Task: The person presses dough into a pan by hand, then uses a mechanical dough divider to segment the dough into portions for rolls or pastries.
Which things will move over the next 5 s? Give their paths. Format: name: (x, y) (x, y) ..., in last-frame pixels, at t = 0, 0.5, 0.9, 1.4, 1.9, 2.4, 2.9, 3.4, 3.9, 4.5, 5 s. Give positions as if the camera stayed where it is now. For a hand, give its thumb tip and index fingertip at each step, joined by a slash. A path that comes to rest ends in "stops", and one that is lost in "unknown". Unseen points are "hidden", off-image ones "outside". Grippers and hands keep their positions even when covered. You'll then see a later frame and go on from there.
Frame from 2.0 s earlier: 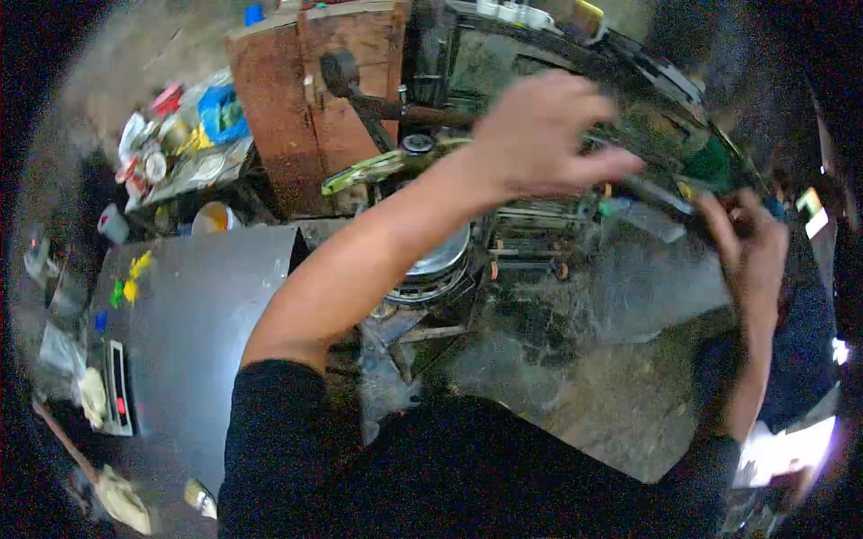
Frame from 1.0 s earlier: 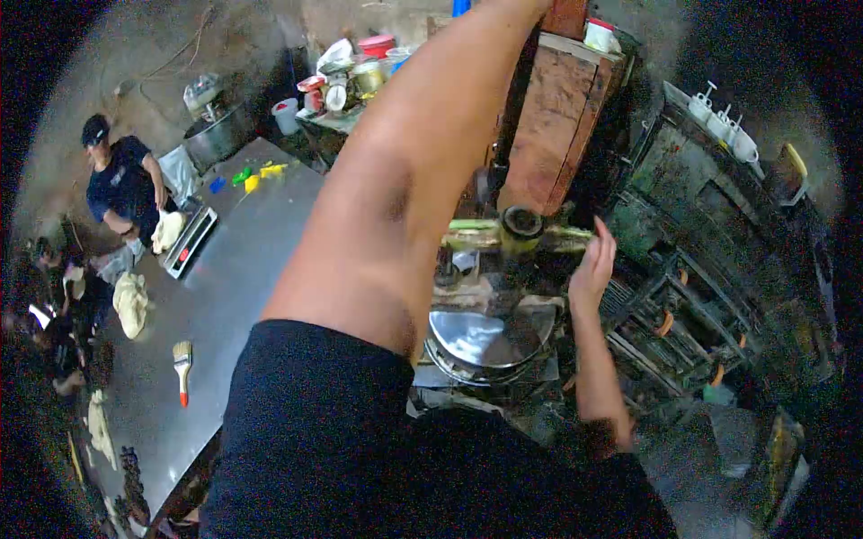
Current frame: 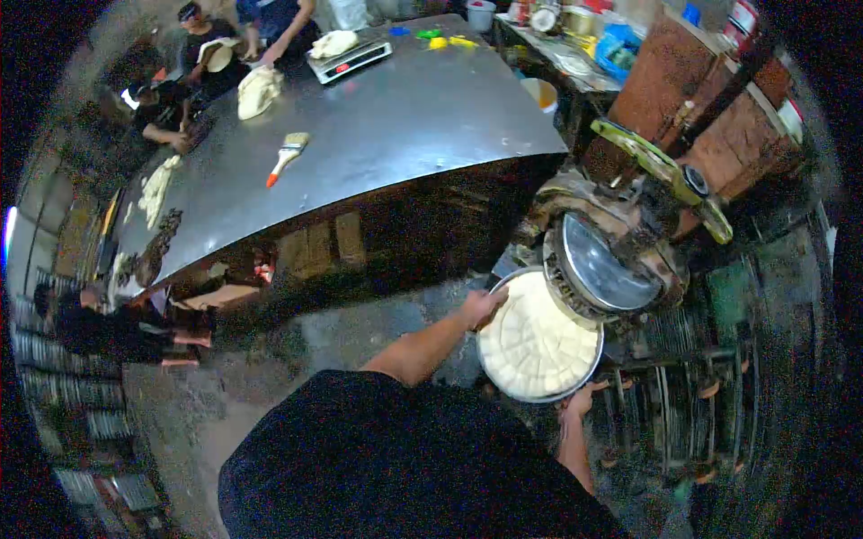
round metal pan with handle: (539, 337) (352, 330) (185, 303) (149, 232) (119, 211) (102, 234) (120, 235) (110, 235) (102, 229) (99, 214) (135, 206)
round of segmented dough: (537, 340) (384, 317) (229, 285) (185, 229) (148, 205) (122, 239) (130, 247) (138, 255) (141, 234) stops
left hand: (508, 292)/(498, 310) (298, 330)/(302, 336) (159, 328)/(167, 328) (135, 259)/(141, 259) (115, 224)/(112, 231) (102, 232)/(99, 237) (121, 250)/(123, 245) (119, 242)/(122, 241) (111, 249)/(114, 248) (113, 250)/(116, 248) (115, 229)/(122, 225)
right hand: (590, 380)/(572, 381) (412, 335)/(410, 342) (185, 286)/(188, 292) (141, 199)/(144, 197) (101, 202)/(103, 201) (100, 231)/(104, 225) (118, 247)/(119, 243) (109, 238)/(109, 235) (101, 227)/(100, 221) (100, 212)/(101, 207) (120, 206)/(121, 200)

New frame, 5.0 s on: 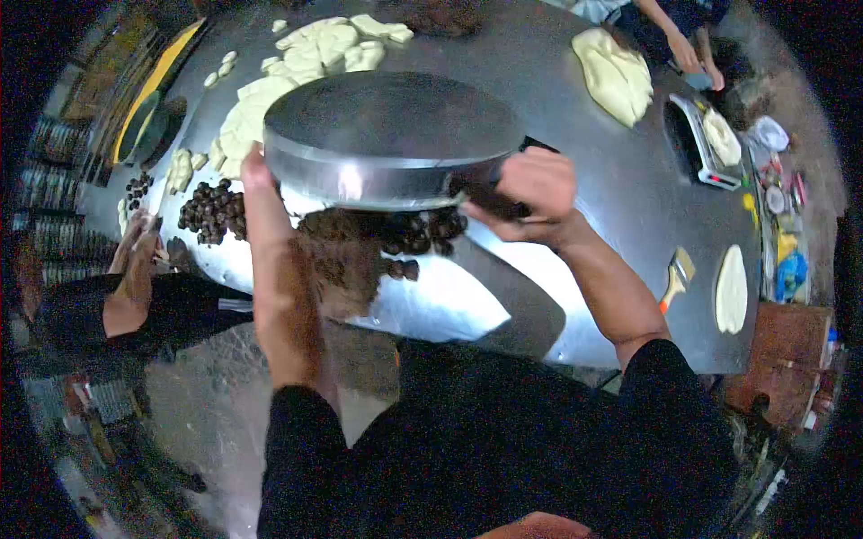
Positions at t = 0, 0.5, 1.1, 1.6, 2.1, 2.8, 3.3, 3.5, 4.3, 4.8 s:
round metal pan with handle: (391, 137) (737, 289) (689, 286) (692, 311) (690, 296) (691, 303) (717, 346) (710, 341) (714, 335) (713, 356)
brush with orange-tipped handle: (677, 278) (677, 278) (688, 279) (739, 297) (753, 277) (767, 253) (661, 312) (695, 276) (666, 307) (679, 349)
left hand: (243, 139)/(263, 129) (590, 216)/(562, 203) (611, 267)/(598, 250) (637, 323)/(630, 311) (662, 308)/(660, 299) (656, 312)/(649, 303) (664, 322)/(653, 317) (656, 318)/(650, 311) (659, 310)/(651, 305) (660, 327)/(656, 323)
right hand: (477, 206)/(507, 194) (708, 278)/(701, 280) (706, 312)/(705, 305) (763, 315)/(760, 310) (784, 258)/(784, 254) (780, 270)/(776, 264) (689, 321)/(683, 318) (706, 294)/(704, 292) (681, 318)/(677, 316) (689, 353)/(686, 349)

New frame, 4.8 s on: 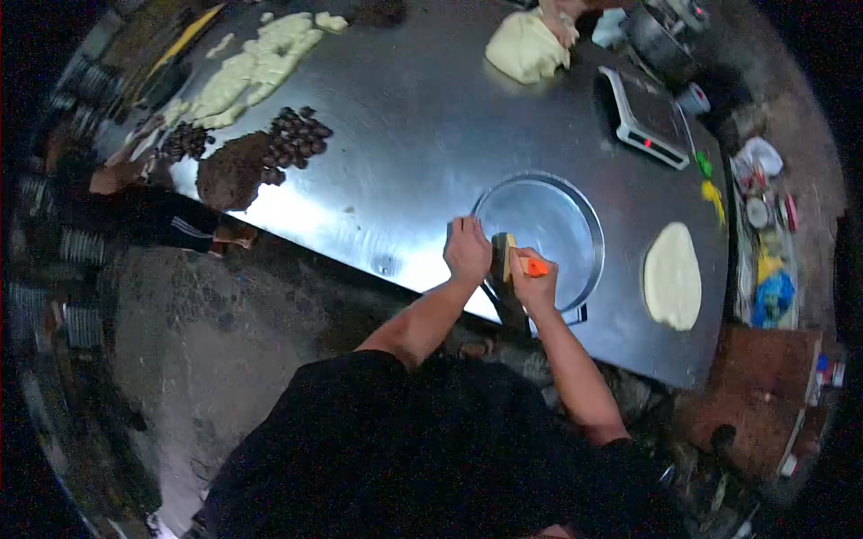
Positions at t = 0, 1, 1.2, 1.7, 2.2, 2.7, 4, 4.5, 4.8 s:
round metal pan with handle: (537, 243) (496, 227) (509, 221) (509, 221) (509, 221) (509, 221) (509, 221) (509, 221) (502, 229)
brush with orange-tipped handle: (516, 261) (584, 276) (597, 264) stops
flat round of dough: (672, 276) (672, 276) (672, 276) (670, 276) (670, 325) (638, 340) (511, 207) (511, 221) (504, 230)
left hand: (477, 224)/(475, 221) (557, 188)/(544, 177) (665, 204)/(659, 197) (689, 254)/(683, 238) (700, 368)/(705, 359) (640, 336)/(634, 350) (528, 259)/(515, 208) (497, 219)/(490, 203) (486, 249)/(467, 218)
right hand: (515, 253)/(515, 252) (634, 314)/(631, 299) (663, 330)/(668, 309) (699, 331)/(696, 325) (714, 329)/(708, 319) (667, 371)/(663, 347) (536, 213)/(541, 188) (547, 222)/(562, 197) (550, 220)/(558, 200)

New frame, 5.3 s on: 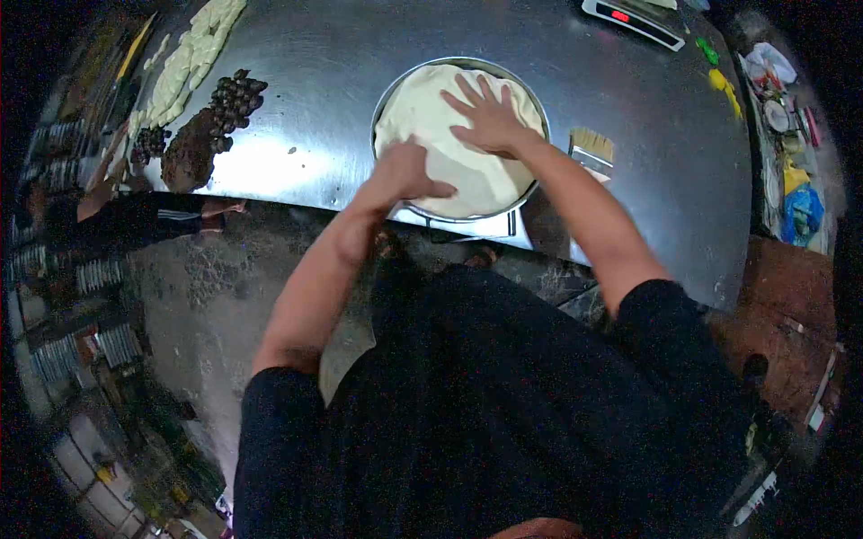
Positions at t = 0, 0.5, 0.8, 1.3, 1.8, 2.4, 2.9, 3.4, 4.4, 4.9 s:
round metal pan with handle: (460, 139) (448, 133) (436, 146) (430, 153) (430, 181) (424, 242) (514, 345) (619, 435) (682, 422) (682, 422)
long dough divider lever: hidden hidden hidden hidden hidden hidden hidden (784, 474) hidden outside
flat round of dough: (456, 140) (444, 137) (433, 148) (429, 153) (429, 186) (421, 258) (519, 365) (624, 450) hidden hidden
left hand: (450, 203)/(422, 150) (445, 195)/(394, 136) (448, 204)/(411, 193) (430, 131)/(410, 97) (404, 171)/(379, 139) (331, 266)/(320, 256) (458, 310)/(449, 297) (619, 407)/(617, 399) (750, 460)/(761, 447) (749, 454)/(762, 440)
right hand: (458, 121)/(450, 95) (469, 111)/(472, 76) (459, 139)/(446, 104) (456, 132)/(463, 100) (456, 160)/(457, 131) (498, 275)/(534, 265) (552, 425)/(554, 421) (618, 492)/(610, 489) unknown

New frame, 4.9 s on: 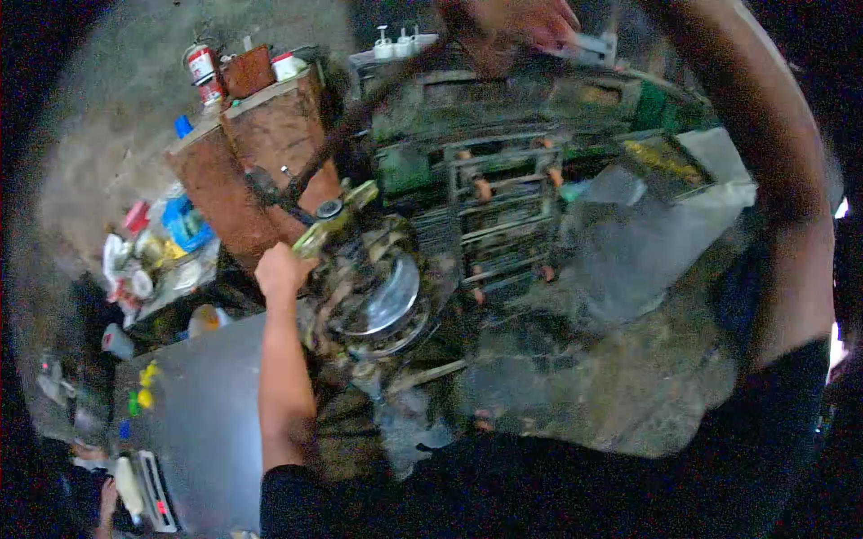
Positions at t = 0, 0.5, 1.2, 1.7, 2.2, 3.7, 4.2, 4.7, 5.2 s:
round metal pan with handle: (398, 334) (398, 334) (398, 334) (398, 334) (398, 334) (432, 332) (493, 403) outside outside
long dough divider lever: (371, 108) (447, 228) (418, 246) (424, 262) (331, 71) (290, 146) (290, 146) (290, 146) hidden
flat round of dough: hidden hidden hidden hidden hidden (429, 340) (478, 394) outside outside
left hand: (316, 258)/(287, 257) (295, 219)/(281, 249) (289, 226)/(283, 246) (284, 235)/(281, 255) outside (349, 346)/(354, 357) (471, 440)/(480, 458) outside outside
right hand: (479, 37)/(490, 29) (590, 301)/(576, 276) (565, 343)/(561, 316) (548, 377)/(565, 360) outside (476, 307)/(475, 323) (508, 332)/(512, 341) outside outside

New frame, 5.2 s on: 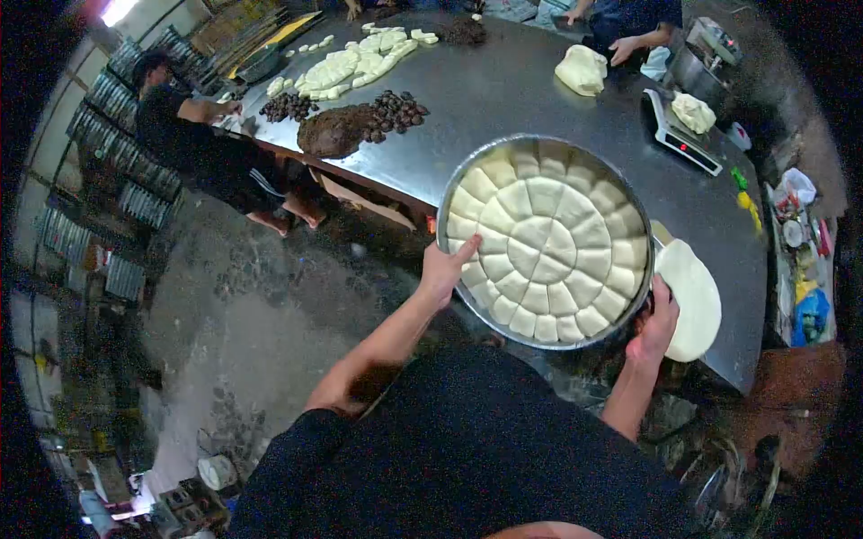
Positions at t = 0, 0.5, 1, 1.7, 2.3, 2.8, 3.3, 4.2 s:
round metal pan with handle: (545, 243) (467, 95) (424, 58) (436, 40) (517, 75) (516, 168) (518, 182) (518, 182)
flat round of dough: (545, 245) (467, 96) (421, 75) (425, 63) (432, 59) stops
small strip of dough pieces: hidden hidden hidden hidden (451, 55) (507, 151) (490, 162) hidden
left hand: (479, 241)/(474, 235) (442, 61)/(420, 44) (398, 32)/(400, 30) (402, 52)/(403, 55) (396, 61)/(399, 61) (502, 144)/(512, 133) (485, 160)/(492, 158) (451, 91)/(452, 86)
right hand: (663, 273)/(651, 271) (456, 46)/(466, 52) (392, 30)/(403, 29) (405, 23)/(416, 22) (491, 47)/(487, 55) (573, 155)/(564, 160) (534, 178)/(541, 193) (565, 272)/(566, 274)

